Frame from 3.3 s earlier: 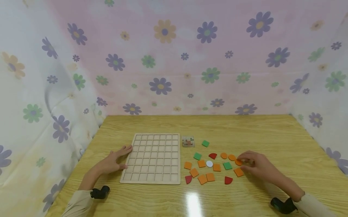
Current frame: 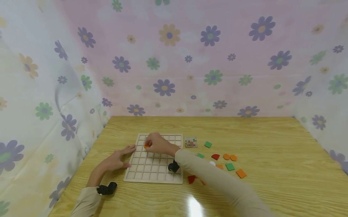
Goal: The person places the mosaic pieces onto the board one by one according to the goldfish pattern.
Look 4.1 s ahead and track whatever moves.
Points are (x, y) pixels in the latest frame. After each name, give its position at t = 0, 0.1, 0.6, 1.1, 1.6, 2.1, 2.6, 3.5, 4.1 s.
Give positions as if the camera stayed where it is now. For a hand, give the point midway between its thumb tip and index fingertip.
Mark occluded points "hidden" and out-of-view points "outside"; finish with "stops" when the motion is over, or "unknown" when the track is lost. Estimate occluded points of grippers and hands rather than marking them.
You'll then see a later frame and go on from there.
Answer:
orange round mosaic piece: (147, 146) (144, 145) (137, 147) stops
right hand: (148, 149) (145, 148) (141, 149) (141, 150) (146, 156) (166, 157) (186, 156) (217, 157) (230, 160)

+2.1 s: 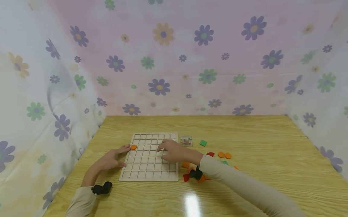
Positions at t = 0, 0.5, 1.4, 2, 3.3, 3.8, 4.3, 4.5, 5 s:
orange round mosaic piece: (228, 156) (228, 156) (228, 156) (228, 156) (220, 152) (202, 153) (186, 154) (179, 154) (161, 155)
right hand: (162, 156) (181, 155) (211, 155) (224, 157) (221, 155) (204, 156) (188, 156) (181, 156) (162, 158)

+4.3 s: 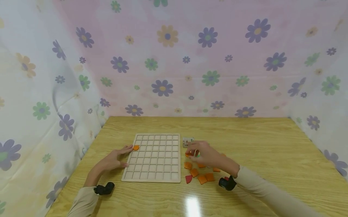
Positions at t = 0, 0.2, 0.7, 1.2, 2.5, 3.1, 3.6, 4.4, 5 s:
orange round mosaic piece: (189, 155) (181, 155) (164, 156) (145, 156) (133, 160) stops
right hand: (190, 157) (183, 157) (165, 158) (147, 159) (134, 161) (146, 161) (161, 165) (190, 162) (209, 158)

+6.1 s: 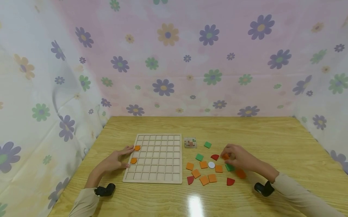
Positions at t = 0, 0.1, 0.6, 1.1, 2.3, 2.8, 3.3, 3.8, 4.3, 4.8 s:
orange round mosaic piece: (226, 157) (226, 157) (223, 157) (209, 158) (177, 161) (162, 162) (148, 165) (141, 167) stops
right hand: (226, 161) (226, 160) (225, 159) (211, 159) (179, 164) (163, 165) (149, 167) (141, 169) stops

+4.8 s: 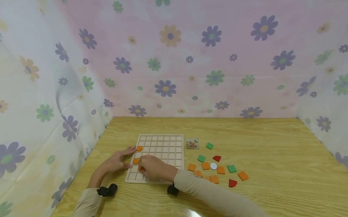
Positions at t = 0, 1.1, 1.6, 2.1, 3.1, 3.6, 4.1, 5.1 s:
red quarter-circle mosaic piece: (217, 159) (217, 159) (217, 159) (217, 159) (214, 157) (201, 153) (182, 148) (157, 147)
right hand: (143, 172) (178, 165) (199, 158) (213, 158) (218, 160) (205, 155) (184, 151) (159, 149)

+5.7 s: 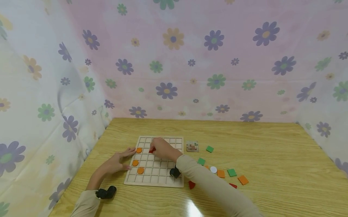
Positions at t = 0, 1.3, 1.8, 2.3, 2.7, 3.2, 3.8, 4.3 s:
right hand: (155, 153) (166, 150) (184, 155) (204, 161) (218, 166) (233, 173) (238, 181) (245, 185)

